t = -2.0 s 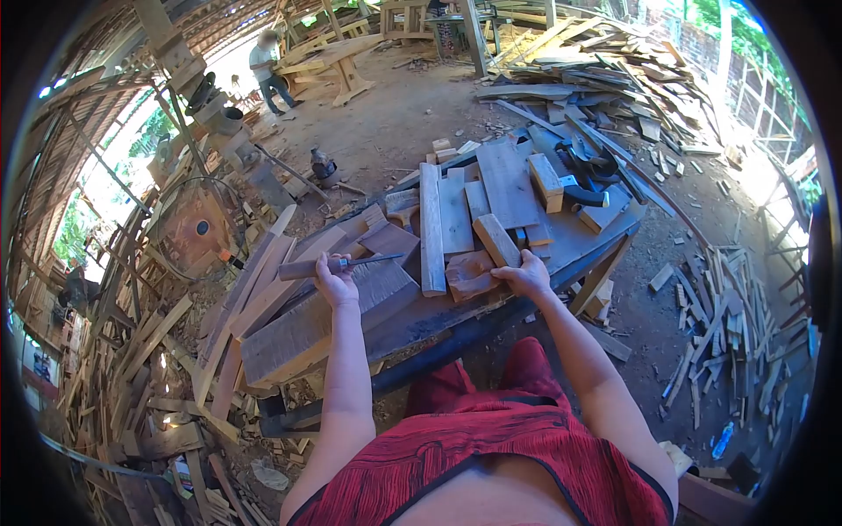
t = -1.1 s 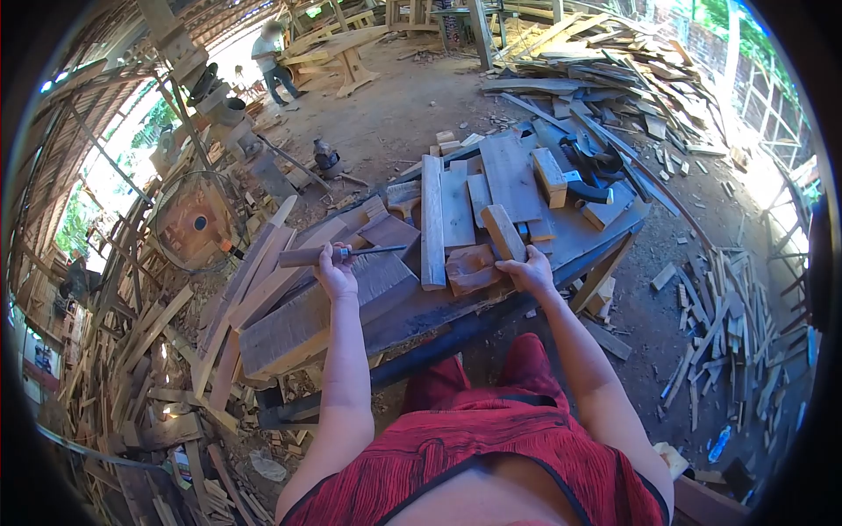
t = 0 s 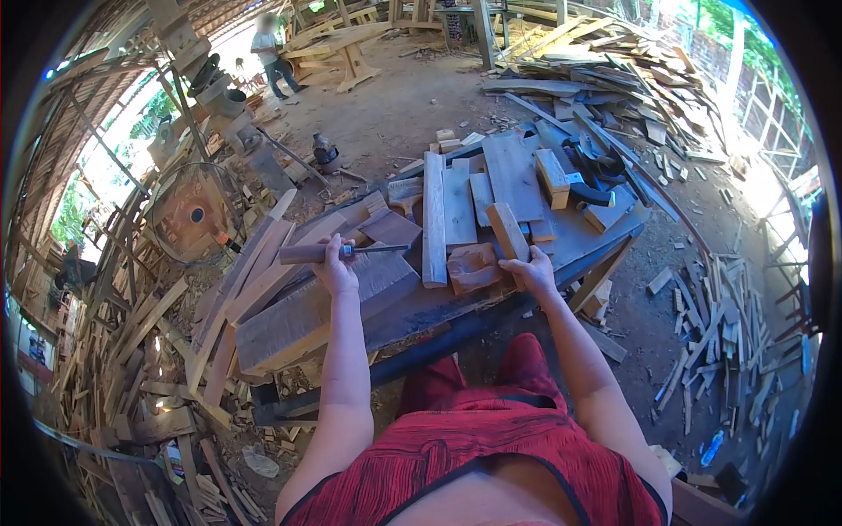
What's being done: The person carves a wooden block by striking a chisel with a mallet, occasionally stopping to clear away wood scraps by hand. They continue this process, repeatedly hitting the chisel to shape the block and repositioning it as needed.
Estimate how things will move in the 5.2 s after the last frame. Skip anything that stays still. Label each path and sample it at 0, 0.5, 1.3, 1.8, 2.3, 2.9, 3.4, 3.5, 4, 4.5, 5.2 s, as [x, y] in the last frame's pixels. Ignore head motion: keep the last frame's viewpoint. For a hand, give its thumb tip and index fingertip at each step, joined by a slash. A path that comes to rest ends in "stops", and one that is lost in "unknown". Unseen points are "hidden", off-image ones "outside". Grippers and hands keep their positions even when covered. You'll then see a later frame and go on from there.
chisel with wooden handle: [334, 251] [334, 251] [335, 249] [335, 250] [337, 249] [337, 248] [335, 247] [336, 248] [340, 244] [429, 219] [435, 210]
rectangular wooden mallet: [508, 233] [509, 232] [509, 232] [510, 232] [511, 231] [512, 232] [514, 231] [513, 231] [515, 229] [516, 231] [501, 198]
left hand: [334, 235]/[327, 238] [333, 237]/[328, 237] [335, 243]/[328, 235] [336, 242]/[328, 236] [337, 242]/[329, 235] [337, 240]/[329, 235] [337, 240]/[329, 236] [337, 239]/[329, 236] [339, 233]/[335, 233] [447, 215]/[434, 211] [460, 217]/[448, 214]
right hand: [505, 262]/[519, 259] [505, 262]/[519, 258] [506, 261]/[518, 257] [506, 262]/[519, 257] [507, 261]/[518, 257] [508, 261]/[519, 254] [509, 260]/[518, 255] [509, 260]/[519, 255] [511, 255]/[519, 253] [511, 254]/[520, 253] [506, 229]/[519, 221]

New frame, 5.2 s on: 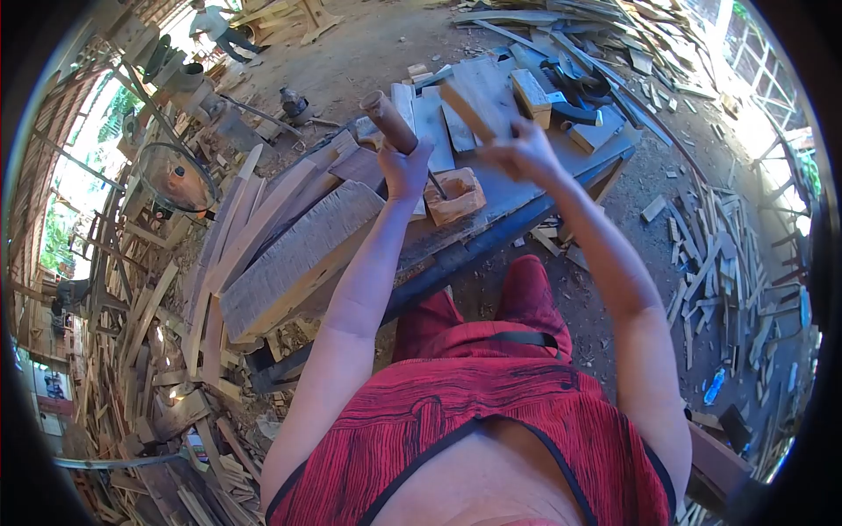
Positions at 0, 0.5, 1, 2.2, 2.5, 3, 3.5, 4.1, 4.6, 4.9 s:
chisel with wooden handle: [401, 137] [414, 136] [392, 160] [412, 140] [426, 143] [386, 160] [385, 157] [409, 148] [400, 145] [371, 170]
rectangular wooden mallet: [474, 116] [385, 30] [472, 142] [407, 24] [390, 30] [466, 153] [476, 168] [416, 105] [448, 102] [471, 158]
left hand: [429, 141]/[416, 139] [443, 145]/[428, 144] [419, 156]/[407, 158] [440, 147]/[427, 146] [450, 153]/[439, 150] [417, 154]/[404, 153] [404, 140]/[392, 147] [431, 138]/[420, 131] [429, 137]/[415, 135] [387, 144]/[376, 152]
right hand: [483, 149]/[496, 140] [425, 114]/[450, 80] [475, 181]/[498, 165] [433, 102]/[458, 81] [433, 117]/[454, 79] [472, 195]/[498, 174] [474, 205]/[497, 191] [455, 155]/[469, 116] [463, 162]/[487, 136] [465, 192]/[490, 179]

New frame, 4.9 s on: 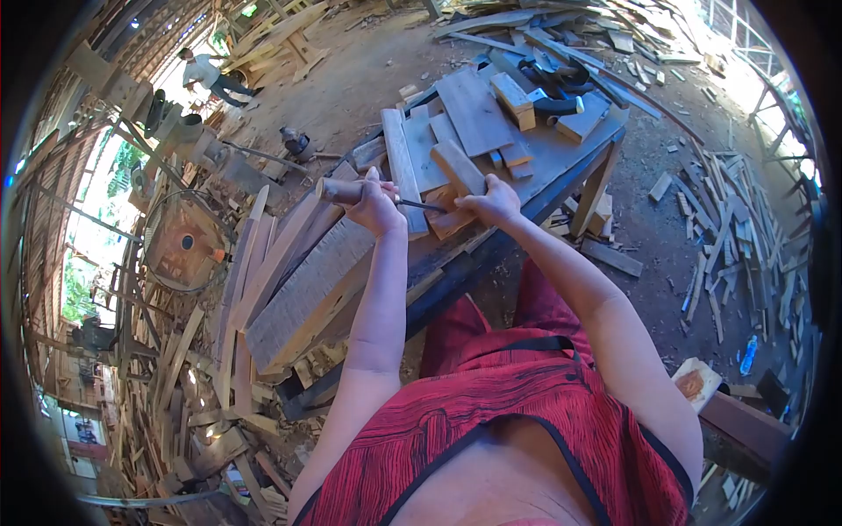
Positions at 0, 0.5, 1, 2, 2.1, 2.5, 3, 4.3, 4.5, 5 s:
chisel with wooden handle: [366, 196] [386, 180] [397, 175] [404, 167] [394, 170] [372, 174] [395, 151] [386, 174] [385, 166] [408, 141]
rectangular wooden mallet: [460, 170] [461, 167] [450, 137] [423, 123] [448, 125] [476, 174] [475, 169] [462, 167] stops
left hand: [376, 170]/[368, 179] [411, 166]/[398, 170] [425, 164]/[415, 166] [433, 166]/[424, 165] [423, 164]/[414, 166] [391, 157]/[381, 165] [423, 145]/[412, 153] [418, 177]/[409, 168] [399, 149]/[387, 150] [435, 140]/[427, 146]
right hand: [460, 203]/[483, 187] [464, 202]/[486, 189] [460, 176]/[475, 163] [454, 175]/[469, 144] [468, 177]/[485, 152] [482, 208]/[504, 192] [481, 196]/[500, 183] [464, 200]/[489, 187] stops

